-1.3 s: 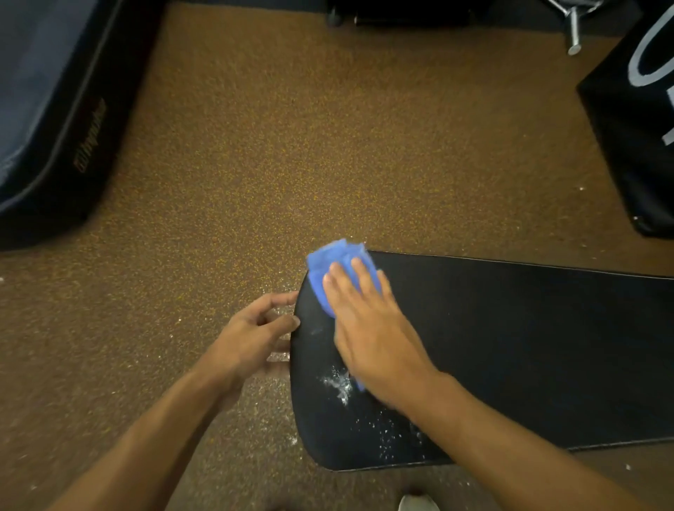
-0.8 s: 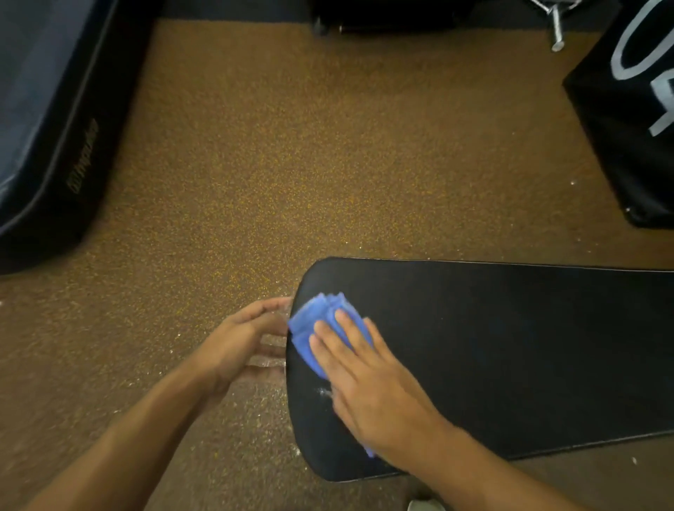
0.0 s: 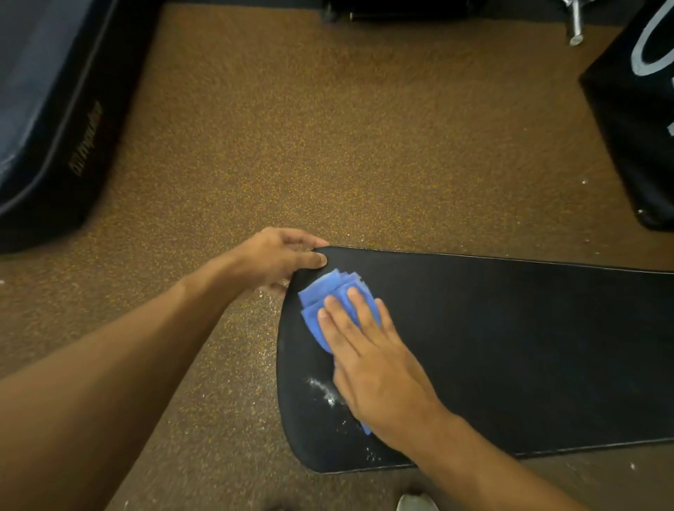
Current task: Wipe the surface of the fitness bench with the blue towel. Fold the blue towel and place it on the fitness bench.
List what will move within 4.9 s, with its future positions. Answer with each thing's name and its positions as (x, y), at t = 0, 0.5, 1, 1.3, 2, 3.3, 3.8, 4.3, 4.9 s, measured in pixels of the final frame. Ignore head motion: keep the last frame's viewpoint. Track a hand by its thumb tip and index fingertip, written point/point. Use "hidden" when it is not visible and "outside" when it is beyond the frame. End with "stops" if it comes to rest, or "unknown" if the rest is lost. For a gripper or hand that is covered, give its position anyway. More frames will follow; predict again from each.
blue towel: (339, 312) (325, 362) (326, 380) (284, 394) (378, 334) (381, 410) (468, 326) (476, 354) (494, 366)
left hand: (328, 259)/(330, 249) (328, 259)/(330, 249) (327, 258)/(331, 249) (326, 258)/(329, 248) (327, 257)/(331, 248) (326, 258)/(328, 248) (325, 258)/(329, 249) (438, 294)/(428, 265) (480, 322)/(483, 307)
right hand: (340, 363)/(330, 316) (350, 407)/(322, 359) (360, 418)/(322, 379) (309, 442)/(281, 398) (384, 380)/(373, 329) (408, 456)/(374, 411) (469, 359)/(454, 315) (506, 384)/(497, 362) (523, 418)/(513, 408)

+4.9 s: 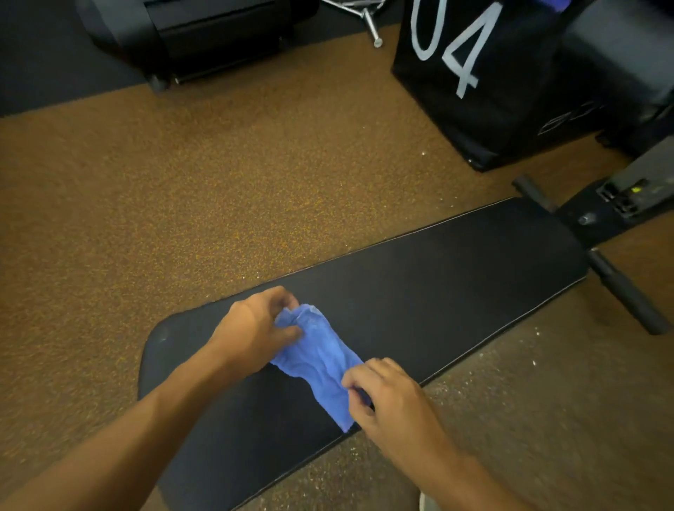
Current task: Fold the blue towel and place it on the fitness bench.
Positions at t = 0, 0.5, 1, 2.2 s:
blue towel: (319, 358) (460, 235) outside outside
left hand: (299, 328)/(296, 315) (463, 227)/(470, 210) outside outside
right hand: (352, 389)/(345, 384) (464, 305)/(481, 255) outside outside

